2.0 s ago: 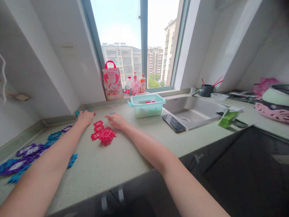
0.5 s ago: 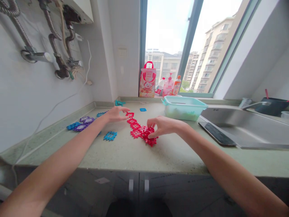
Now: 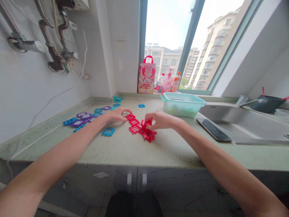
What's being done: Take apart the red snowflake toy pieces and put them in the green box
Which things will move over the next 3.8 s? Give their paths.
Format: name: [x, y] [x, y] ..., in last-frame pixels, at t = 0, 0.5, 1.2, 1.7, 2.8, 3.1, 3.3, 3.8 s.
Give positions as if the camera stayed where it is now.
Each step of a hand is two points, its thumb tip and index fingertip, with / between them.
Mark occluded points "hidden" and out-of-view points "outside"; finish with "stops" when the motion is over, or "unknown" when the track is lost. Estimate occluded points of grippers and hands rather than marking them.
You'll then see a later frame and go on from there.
small bunch of red snowflake pieces: [147, 125] [148, 125] [146, 124] [146, 123] [144, 122] [144, 124] [144, 125] [152, 105]
left hand: [126, 120]/[132, 115] [128, 118]/[130, 112] [130, 125]/[138, 119] [133, 124]/[135, 118] stops
right hand: [149, 128]/[147, 124] [149, 127]/[148, 123] [148, 128]/[146, 123] [148, 127]/[146, 122] [146, 127]/[144, 121] [145, 129]/[142, 123] [145, 131]/[141, 125] [154, 110]/[151, 105]

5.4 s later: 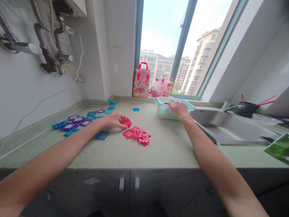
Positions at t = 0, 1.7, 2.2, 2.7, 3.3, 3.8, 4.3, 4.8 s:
stack of red snowflake pieces: [126, 122] [125, 122] [125, 121] [124, 120] [125, 120] [127, 121] [133, 124] [134, 124]
red square snowflake piece: [128, 134] [128, 134] [135, 127] [140, 122] [141, 122] [141, 117] [138, 122] [137, 121]
left hand: [127, 128]/[129, 121] [125, 126]/[128, 121] [125, 125]/[128, 120] [126, 124]/[127, 119] [126, 124]/[127, 119] [128, 126]/[130, 113] [132, 130]/[137, 109] [133, 130]/[138, 113]
right hand: [169, 103]/[169, 103] [139, 124]/[133, 122] unknown

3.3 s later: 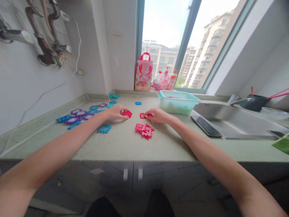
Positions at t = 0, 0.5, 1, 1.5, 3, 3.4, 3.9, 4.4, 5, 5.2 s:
stack of red snowflake pieces: [127, 113] [129, 115] [136, 118] [136, 118] [137, 119] [139, 117] [166, 89] [172, 95] stops
left hand: [129, 118]/[129, 113] [131, 119]/[132, 107] [135, 123]/[139, 103] [136, 123]/[140, 106] [136, 123]/[139, 111] [136, 124]/[140, 108] [134, 122]/[137, 107] stops
right hand: [147, 118]/[143, 117] [147, 114]/[145, 112] [144, 118]/[140, 116] [144, 117]/[139, 115] [140, 123]/[137, 119] [142, 121]/[139, 117] [166, 93]/[166, 90] [171, 96]/[174, 95] [170, 96]/[173, 97] [169, 95]/[171, 90]

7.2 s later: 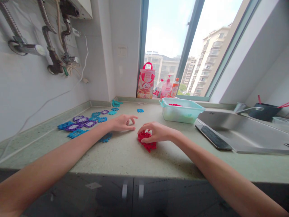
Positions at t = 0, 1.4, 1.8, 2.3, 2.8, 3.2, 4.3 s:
pile of red snowflake pieces: [146, 139] [147, 139] [143, 138] [157, 115] [190, 101] [177, 105] [177, 105]
left hand: [135, 129]/[138, 120] [135, 129]/[138, 120] [135, 129]/[138, 120] [135, 128]/[137, 120] [135, 127]/[137, 121] [134, 127]/[136, 121] [133, 117]/[137, 114]
right hand: [143, 141]/[138, 137] [149, 150]/[141, 139] [143, 145]/[139, 136] [155, 120]/[152, 111] [183, 104]/[187, 101] [181, 103]/[184, 106] [145, 120]/[140, 120]

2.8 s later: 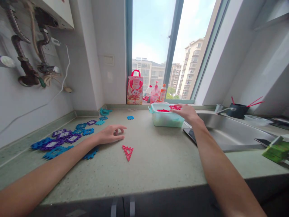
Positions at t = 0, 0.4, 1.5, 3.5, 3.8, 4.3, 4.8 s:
pile of red snowflake pieces: [176, 107] [164, 111] stops
red triangular snowflake piece: [128, 153] [128, 153] [128, 153] [128, 153] [130, 150] [138, 147] [142, 144]
pile of blue and purple snowflake pieces: [61, 140] [61, 140] [61, 140] [61, 140] [68, 141] [93, 139] [105, 129]
blue square snowflake piece: [91, 153] [91, 153] [91, 153] [91, 153] [91, 153] [102, 157] [105, 157]
left hand: [124, 137]/[126, 130] [123, 138]/[126, 131] [122, 128]/[125, 124] [69, 139]/[77, 121] [67, 147]/[70, 133] [93, 154]/[95, 134] [108, 130]/[107, 122]
right hand: [170, 110]/[174, 107] [169, 108]/[172, 111] [133, 130]/[129, 130] [133, 159]/[123, 148] [131, 153]/[127, 154] [133, 152]/[131, 148] [144, 149]/[142, 146]

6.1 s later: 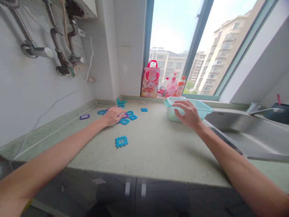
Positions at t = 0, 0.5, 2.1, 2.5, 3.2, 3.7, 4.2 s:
pile of blue and purple snowflake pieces: [124, 117] [123, 117] [118, 116] stops
purple square snowflake piece: [84, 116] [84, 116] [97, 107] [111, 109] [111, 110] [109, 110] [108, 107]
left hand: [125, 114]/[127, 113] [120, 115]/[126, 113] [99, 111]/[100, 103] [114, 110]/[114, 107] [110, 107]/[111, 107] [114, 112]/[115, 109] [111, 107]/[109, 105]
right hand: [175, 110]/[171, 107] [158, 130]/[154, 126] stops

